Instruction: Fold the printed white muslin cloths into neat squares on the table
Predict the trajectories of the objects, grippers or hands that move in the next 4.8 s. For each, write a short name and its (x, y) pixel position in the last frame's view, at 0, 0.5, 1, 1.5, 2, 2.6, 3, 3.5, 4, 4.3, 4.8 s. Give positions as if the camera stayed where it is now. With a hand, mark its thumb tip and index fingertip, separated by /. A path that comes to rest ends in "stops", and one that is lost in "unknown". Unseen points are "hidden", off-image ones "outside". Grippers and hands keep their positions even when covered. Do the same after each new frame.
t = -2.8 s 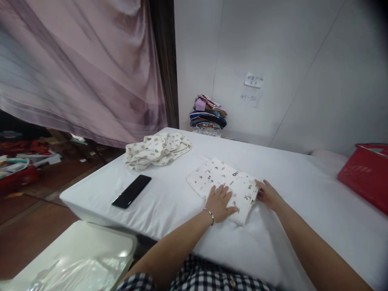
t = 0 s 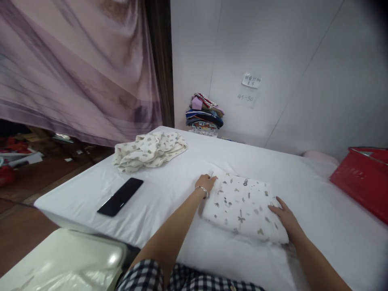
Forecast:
folded white printed muslin cloth: (244, 205) (244, 204) (243, 203) (237, 202) (237, 200) (238, 202) (237, 202) (235, 201) stops
right hand: (269, 203)/(276, 197) (270, 204)/(278, 198) (270, 203)/(277, 196) (265, 199)/(271, 194) (264, 196)/(270, 191) (264, 197)/(270, 190) (244, 193)/(246, 180) (240, 187)/(246, 179) (247, 179)/(244, 177) (247, 177)/(246, 179) (247, 178)/(246, 180)

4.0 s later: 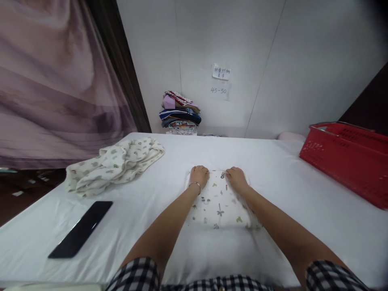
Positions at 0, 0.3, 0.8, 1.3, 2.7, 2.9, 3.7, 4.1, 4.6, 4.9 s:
folded white printed muslin cloth: (220, 199) (219, 198) (219, 197) (218, 197) (219, 196) (220, 196) (217, 187) stops
left hand: (208, 172)/(209, 173) (208, 170)/(208, 172) (208, 172)/(208, 168) (211, 180)/(206, 171) (197, 185)/(188, 183) (197, 185)/(189, 182) (188, 180)/(182, 180) (187, 200)/(181, 195) stops
right hand: (228, 173)/(226, 172) (228, 171)/(227, 174) (228, 172)/(228, 175) (219, 178)/(219, 170) (247, 189)/(248, 194) (244, 192)/(247, 191) (252, 183)/(248, 186) (252, 205)/(251, 203) (252, 205)/(251, 207) (247, 194)/(251, 199)

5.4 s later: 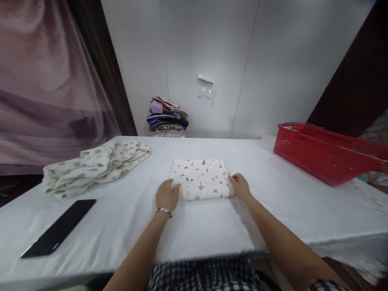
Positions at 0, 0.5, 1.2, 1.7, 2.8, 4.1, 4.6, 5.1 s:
right hand: (229, 176)/(231, 180) (225, 174)/(228, 179) (224, 171)/(226, 175) (224, 167)/(226, 171) (222, 164)/(224, 169) (231, 194)/(234, 194) (236, 195)/(235, 195) (233, 194)/(234, 195)

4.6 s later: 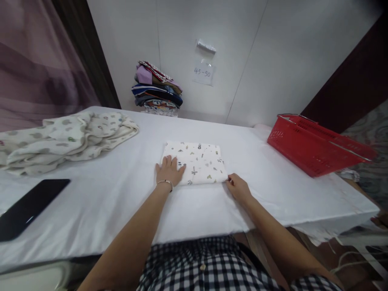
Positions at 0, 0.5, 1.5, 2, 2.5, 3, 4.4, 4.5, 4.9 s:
left hand: (184, 166)/(176, 158) (183, 166)/(175, 158) (183, 166)/(175, 158) (183, 166)/(175, 158) (183, 166)/(175, 158) (183, 166)/(175, 159) (170, 162)/(165, 159) (167, 161)/(162, 158) (166, 159)/(160, 160)
right hand: (228, 182)/(227, 181) (226, 180)/(226, 182) (224, 170)/(227, 179) (220, 163)/(221, 171) (220, 159)/(220, 166) (219, 157)/(219, 163) (214, 155)/(220, 151) (215, 155)/(222, 151) (213, 152)/(215, 156)

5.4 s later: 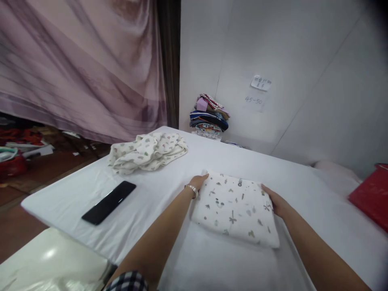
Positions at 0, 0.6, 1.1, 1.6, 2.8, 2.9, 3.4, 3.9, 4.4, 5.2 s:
folded white printed muslin cloth: (235, 206) (237, 193) (240, 181) (232, 200) stops
left hand: (209, 174)/(206, 181) (219, 161)/(215, 161) (200, 188)/(215, 180) (191, 222)/(206, 214) (218, 218)/(217, 217) (218, 218)/(217, 218) (231, 215)/(230, 211) (246, 236)/(246, 211) stops
right hand: (260, 186)/(254, 193) (268, 179)/(267, 168) (277, 204)/(269, 193) (273, 239)/(261, 225) (257, 234)/(251, 227) (257, 234)/(250, 228) (276, 213)/(270, 211) (268, 204)/(264, 207) (267, 200)/(263, 204) (262, 198)/(261, 199)

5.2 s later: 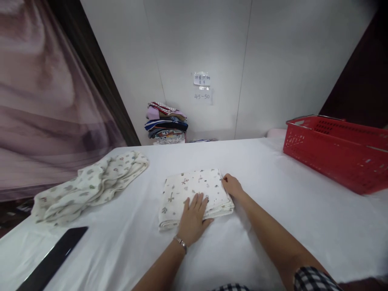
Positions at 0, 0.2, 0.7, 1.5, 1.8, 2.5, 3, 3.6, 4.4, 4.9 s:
right hand: (223, 181)/(223, 182) (221, 176)/(221, 177) (221, 172)/(221, 176) (222, 175)/(220, 174) (217, 171)/(220, 174) (218, 171)/(220, 174) (219, 186)/(220, 184) (223, 188)/(224, 187) (215, 166)/(218, 171) (220, 168)/(221, 173)

